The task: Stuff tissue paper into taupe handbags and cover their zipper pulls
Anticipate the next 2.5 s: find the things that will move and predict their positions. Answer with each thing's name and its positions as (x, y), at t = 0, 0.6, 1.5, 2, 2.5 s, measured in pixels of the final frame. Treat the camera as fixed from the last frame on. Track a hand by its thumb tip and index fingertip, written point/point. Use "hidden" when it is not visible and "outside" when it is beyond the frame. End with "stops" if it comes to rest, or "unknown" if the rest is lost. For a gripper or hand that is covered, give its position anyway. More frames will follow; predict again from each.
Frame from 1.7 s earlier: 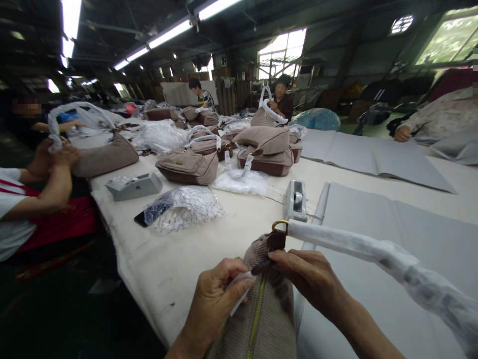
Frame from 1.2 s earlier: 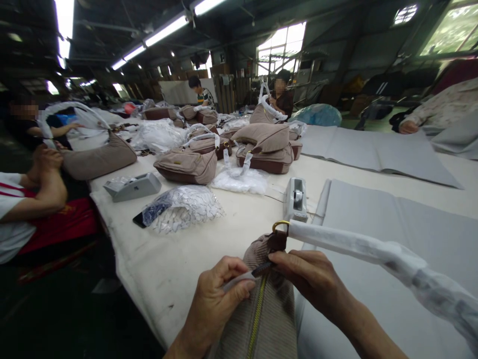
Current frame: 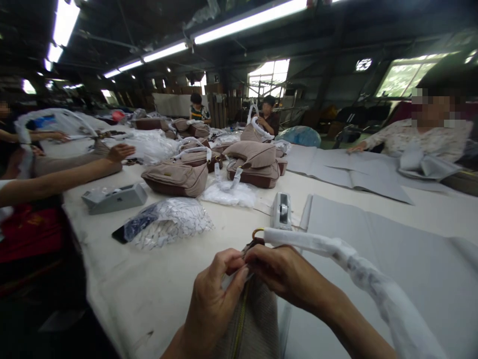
taupe corduroy handbag: (250, 317) (258, 311) (240, 319) stops
small white zipper-pull wrapper: (235, 273) (232, 274) (228, 276) (226, 278) (230, 279)
right hand: (253, 267)/(243, 268) (248, 276)/(247, 276) (246, 273)/(243, 276) (250, 270)/(250, 280) (253, 274)/(240, 270)

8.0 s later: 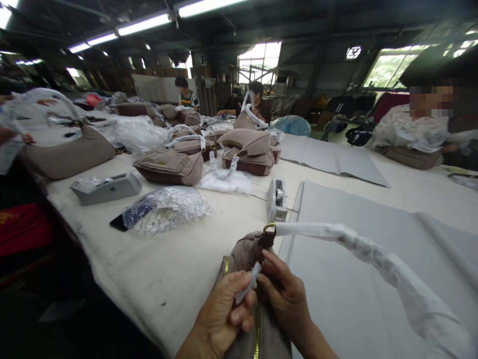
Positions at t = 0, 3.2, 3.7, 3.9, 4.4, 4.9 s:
taupe corduroy handbag: (254, 304) (252, 309) (252, 309) (252, 309) (246, 282) (233, 280)
small white zipper-pull wrapper: hidden (231, 315) (229, 312) (229, 309) (218, 271) (198, 264)
left hand: (253, 274)/(250, 282) (223, 307)/(219, 305) (224, 307)/(220, 306) (221, 304)/(217, 301) (212, 267)/(209, 268) (197, 258)/(195, 257)

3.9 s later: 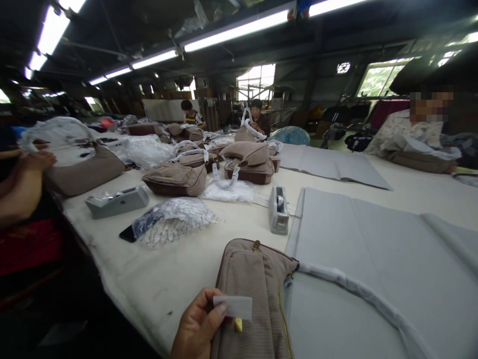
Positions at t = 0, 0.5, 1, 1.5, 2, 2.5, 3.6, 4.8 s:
taupe corduroy handbag: (252, 297) (249, 282) (236, 280) (244, 279) (252, 279) stops
small white zipper-pull wrapper: (233, 307) (223, 274) (203, 267) (231, 254) (240, 255) (254, 247) (242, 243) (242, 248)
left hand: (225, 300)/(222, 301) (217, 270)/(214, 271) (203, 260)/(201, 261) (226, 257)/(234, 251) (236, 255)/(239, 254) (251, 249)/(255, 250) (243, 244)/(247, 245) (243, 247)/(246, 243)

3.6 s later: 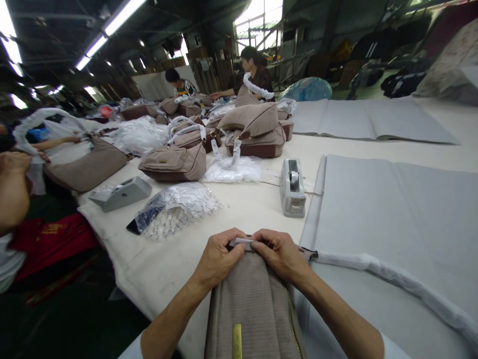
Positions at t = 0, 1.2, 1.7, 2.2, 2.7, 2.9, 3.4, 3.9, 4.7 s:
taupe corduroy handbag: (252, 304) (255, 302) (262, 278) (261, 268) (262, 275) (262, 275) (246, 293) (247, 294) (250, 313)
small white zipper-pull wrapper: (242, 242) (244, 248) (239, 258) (240, 255) (241, 255) (242, 253) (247, 253) (245, 252) (242, 260)
piece of clear tape: hidden hidden hidden hidden hidden hidden (251, 245) (248, 248) (257, 258)
left hand: (244, 244)/(249, 243) (243, 247)/(248, 241) (243, 256)/(243, 264) (245, 254)/(243, 261) (246, 254)/(244, 260) (243, 252)/(243, 259) (237, 261)/(244, 259) (239, 263)/(245, 262) (238, 261)/(242, 265)
right hand: (253, 243)/(251, 249) (253, 249)/(253, 253) (294, 215)/(289, 215) (301, 188)/(302, 193) (303, 201)/(304, 206) (298, 209)/(298, 214) (254, 247)/(258, 253) (249, 256)/(251, 258) (249, 272)/(256, 251)

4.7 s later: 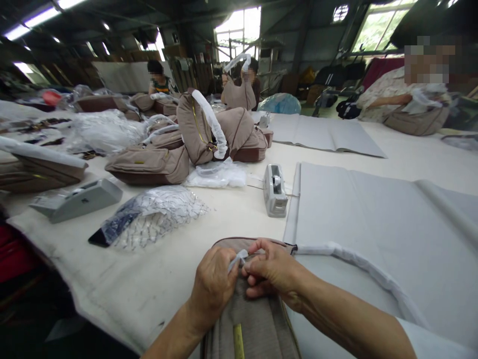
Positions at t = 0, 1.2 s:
taupe corduroy handbag: (250, 307) (245, 329)
small white zipper-pull wrapper: (238, 259) (235, 270)
left hand: (234, 261)/(238, 264) (238, 271)/(226, 280)
right hand: (246, 269)/(251, 249) (235, 277)/(233, 260)

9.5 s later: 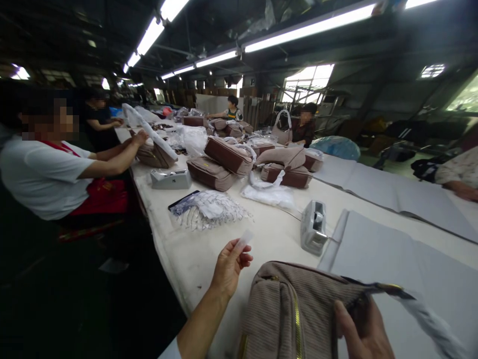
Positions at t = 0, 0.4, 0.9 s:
taupe corduroy handbag: (299, 314) (266, 305) (278, 312)
small white zipper-pull wrapper: (242, 242) (252, 249) (269, 280)
left hand: (243, 242)/(240, 241) (244, 244)/(249, 255) (256, 268)/(260, 297)
right hand: (335, 291)/(343, 275) (295, 255)/(286, 248) (335, 264)/(325, 258)

